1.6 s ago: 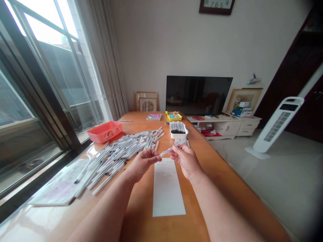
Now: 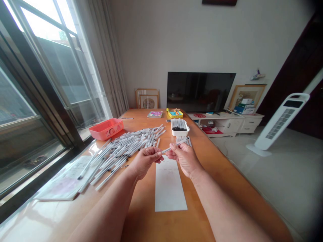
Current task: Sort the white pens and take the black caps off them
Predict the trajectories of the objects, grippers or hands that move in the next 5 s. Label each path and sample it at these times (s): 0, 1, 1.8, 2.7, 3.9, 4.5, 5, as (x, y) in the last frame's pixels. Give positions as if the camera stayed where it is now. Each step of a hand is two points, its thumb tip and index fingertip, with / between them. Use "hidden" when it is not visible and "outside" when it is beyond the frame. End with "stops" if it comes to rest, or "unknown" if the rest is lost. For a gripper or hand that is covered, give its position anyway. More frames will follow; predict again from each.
white pen: (169, 149) (170, 149) (168, 148) (177, 146) (173, 147) (171, 146) hidden
white pen barrel: hidden hidden hidden hidden hidden (136, 144) (147, 144)
left hand: (164, 153)/(164, 156) (162, 153)/(162, 156) (159, 153)/(159, 155) (146, 144)/(146, 145) (145, 145)/(146, 147) (139, 143)/(140, 145) (141, 143)/(144, 141)
right hand: (171, 143)/(171, 147) (170, 144)/(170, 150) (182, 141)/(180, 142) (181, 148)/(180, 148) (177, 151)/(177, 152) (174, 152)/(176, 154) (156, 153)/(159, 156)

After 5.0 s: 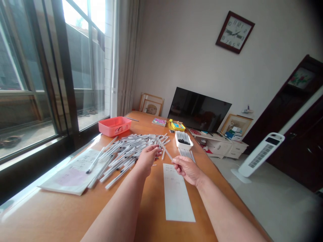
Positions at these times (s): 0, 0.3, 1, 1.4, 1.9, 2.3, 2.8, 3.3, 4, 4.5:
white pen barrel: (166, 151) (165, 155) (150, 150) (141, 149) (142, 150) (147, 152) (161, 156) (163, 157) (169, 160) (152, 152)
thin pen refill: (153, 165) (153, 165) (153, 165) (150, 166) (149, 167) (168, 160) (181, 148) (181, 154) (173, 158) hidden
left hand: (161, 148)/(161, 147) (162, 148)/(162, 148) (154, 144)/(152, 143) (145, 143)/(143, 140) (145, 143)/(145, 141) (151, 145)/(151, 144) (165, 153)/(165, 157) (167, 155)/(168, 159) (171, 161)/(172, 163) (156, 147)/(156, 148)
right hand: (174, 160)/(175, 164) (172, 162)/(171, 166) (168, 160)/(167, 161) (159, 165)/(158, 164) (158, 167)/(158, 168) (172, 162)/(172, 160) (198, 149)/(199, 145) (198, 153)/(198, 149) (176, 153)/(178, 154) (166, 158)/(165, 159)

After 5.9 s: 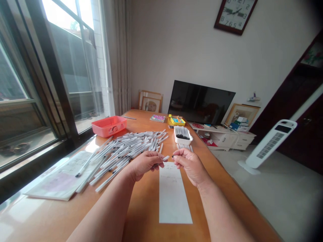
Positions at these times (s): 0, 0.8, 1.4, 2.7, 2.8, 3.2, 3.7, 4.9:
white pen barrel: (164, 159) (164, 161) (164, 162) (164, 163) (164, 163) (162, 163) (157, 156) (172, 140)
black pen cap: (173, 157) (171, 159) (171, 160) (162, 172) stops
left hand: (164, 160)/(166, 162) (165, 162)/(167, 165) (166, 162)/(167, 165) (160, 166)/(164, 167) (158, 165)/(163, 166) (152, 163)/(158, 163) (152, 154)/(156, 143) (155, 167)/(157, 168)
right hand: (175, 157)/(175, 156) (172, 160)/(172, 158) (172, 161)/(171, 159) (168, 161)/(168, 163) (167, 164)/(168, 164) (164, 168)/(162, 163) (162, 163)/(160, 165) (169, 147)/(170, 149)

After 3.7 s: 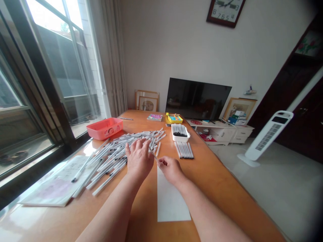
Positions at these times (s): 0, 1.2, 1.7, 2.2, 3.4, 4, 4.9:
white pen barrel: (154, 155) (168, 139) (166, 141) (162, 137) stops
thin pen refill: hidden (160, 158) (150, 155) (150, 156) (170, 156) (169, 157) (174, 154)
left hand: (149, 154)/(152, 143) (152, 167)/(155, 168) (146, 164)/(147, 165) (146, 165)/(147, 166) (142, 152)/(142, 152) (159, 159)/(162, 152) (154, 157)/(155, 158)
right hand: (159, 163)/(158, 164) (165, 146)/(167, 148) (165, 147)/(166, 147) (166, 143)/(167, 143) (170, 163)/(165, 162) (173, 157)/(169, 154) (178, 153)/(173, 149)

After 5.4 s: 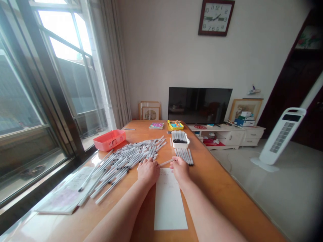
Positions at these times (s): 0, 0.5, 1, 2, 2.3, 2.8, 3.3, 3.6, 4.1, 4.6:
thin pen refill: (173, 161) (177, 156) (177, 151) (189, 149) (187, 149) (174, 155) hidden hidden hidden hidden
white pen barrel: (165, 163) (168, 163) (161, 153) (169, 158) (170, 160) (167, 155) (164, 151) (162, 157) (161, 158) (162, 159)
left hand: (159, 165)/(157, 169) (164, 163)/(164, 165) (161, 158)/(161, 157) (166, 162)/(167, 161) (167, 164)/(168, 162) (167, 160)/(167, 161) (165, 158)/(164, 159) (148, 145)/(148, 144) (114, 138)/(117, 140) (117, 201)/(114, 199)
right hand: (173, 162)/(172, 157) (175, 158)/(176, 157) (179, 153)/(177, 151) (189, 147)/(186, 147) (186, 147)/(183, 148) (175, 154)/(172, 155) (163, 162)/(163, 164) (162, 166)/(163, 168) (163, 170)/(163, 171) (164, 171)/(164, 172)

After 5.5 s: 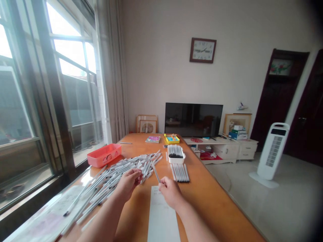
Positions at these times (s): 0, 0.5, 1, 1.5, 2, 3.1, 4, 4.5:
black pen cap: (140, 175) (139, 168) (137, 168) (141, 169) (142, 170) (141, 169) hidden hidden
white pen barrel: (156, 173) (155, 178) (153, 179) (151, 179) (152, 178) (152, 177) stops
right hand: (160, 185)/(160, 187) (159, 186)/(158, 188) (158, 186)/(156, 188) (158, 186)/(156, 187) (159, 186)/(157, 187) (160, 181)/(159, 182) (161, 177)/(162, 189) (162, 176)/(161, 187)

